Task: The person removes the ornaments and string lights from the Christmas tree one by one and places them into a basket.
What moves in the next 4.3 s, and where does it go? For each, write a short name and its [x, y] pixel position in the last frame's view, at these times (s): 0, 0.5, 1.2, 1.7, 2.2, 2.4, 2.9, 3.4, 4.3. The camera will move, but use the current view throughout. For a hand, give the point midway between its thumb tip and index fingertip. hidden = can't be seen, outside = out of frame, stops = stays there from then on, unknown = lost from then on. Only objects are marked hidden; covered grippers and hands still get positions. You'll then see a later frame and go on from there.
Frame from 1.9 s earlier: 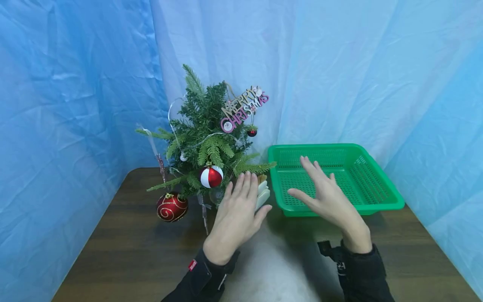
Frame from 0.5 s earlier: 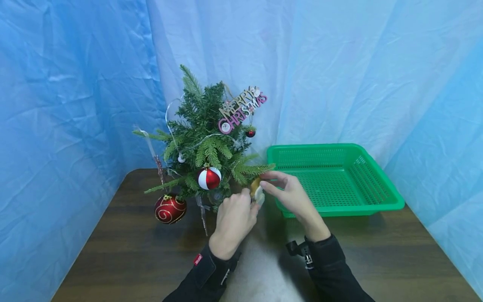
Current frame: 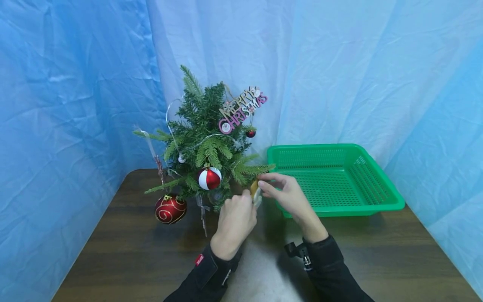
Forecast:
cream and tan flat figure ornament: [256, 193] [259, 189] [265, 181] [266, 181] [266, 182] [268, 180] [271, 181] [279, 183] [283, 186]
left hand: [252, 203] [252, 200] [259, 187] [260, 186] [259, 187] [259, 186] [262, 186] [269, 189] [272, 190]
right hand: [256, 181] [262, 176] [274, 168] [276, 169] [271, 166] [276, 165] [278, 169] [284, 180] [289, 186]

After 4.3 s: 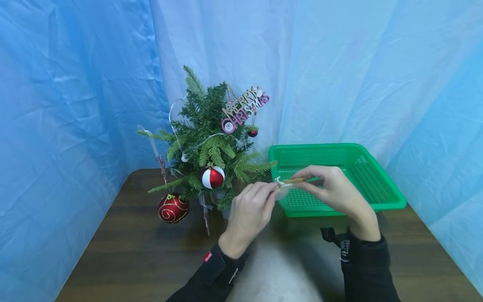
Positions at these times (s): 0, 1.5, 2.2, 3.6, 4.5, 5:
cream and tan flat figure ornament: [285, 185] [336, 172] [345, 169] hidden [348, 186] [351, 187]
left hand: [275, 189] [288, 208] [285, 208] [287, 209] [291, 208] [280, 181]
right hand: [291, 185] [333, 158] [344, 157] unknown

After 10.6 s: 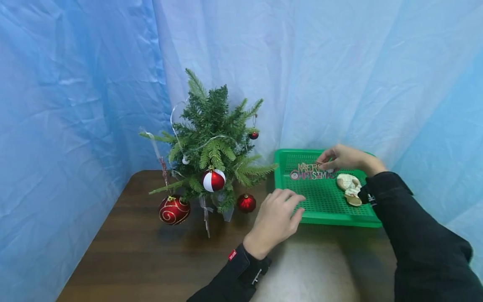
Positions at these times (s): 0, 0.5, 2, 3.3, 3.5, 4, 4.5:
Merry Christmas sign ornament: [312, 172] [317, 179] [320, 189] stops
left hand: [301, 203] [299, 208] [303, 217] [303, 209] [301, 196] [272, 149] [258, 141]
right hand: [315, 166] [320, 174] [324, 181] [298, 151] [289, 143] [268, 121] [253, 120]

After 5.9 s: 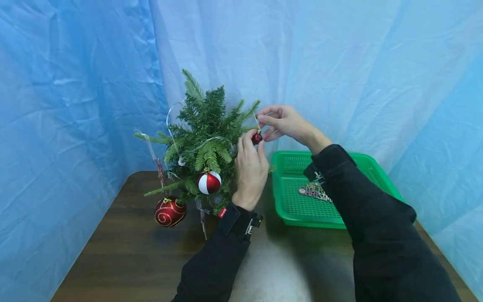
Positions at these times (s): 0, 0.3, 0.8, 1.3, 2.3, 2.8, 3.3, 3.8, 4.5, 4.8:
tiny dark red bauble: [257, 138] [260, 135] [261, 133] [259, 131] [261, 126] [262, 123] [267, 124] [271, 130] [285, 146] [290, 154]
left hand: [257, 136] [259, 132] [260, 131] [258, 128] [260, 124] [261, 121] [267, 122] [271, 128] [285, 145] [290, 153]
right hand: [256, 119] [257, 114] [258, 111] [256, 105] [257, 99] [259, 94] [266, 94] [278, 99] [285, 122] [290, 131]

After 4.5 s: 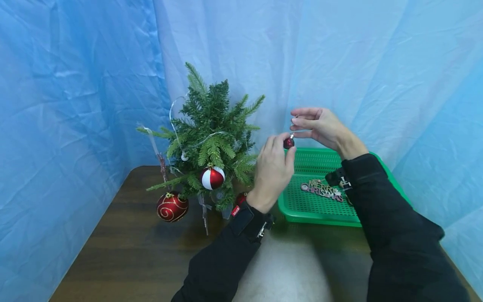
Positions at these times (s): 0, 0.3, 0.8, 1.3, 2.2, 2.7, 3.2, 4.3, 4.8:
tiny dark red bauble: [289, 143] [293, 151] [295, 157] [296, 162] [288, 174] [286, 177] stops
left hand: [289, 141] [294, 150] [306, 164] [302, 209] [292, 212] [291, 213] [290, 213] [290, 213] [284, 206]
right hand: [290, 118] [294, 127] [302, 132] [295, 143] [286, 161] [284, 165] [284, 171] [286, 171] [282, 162]

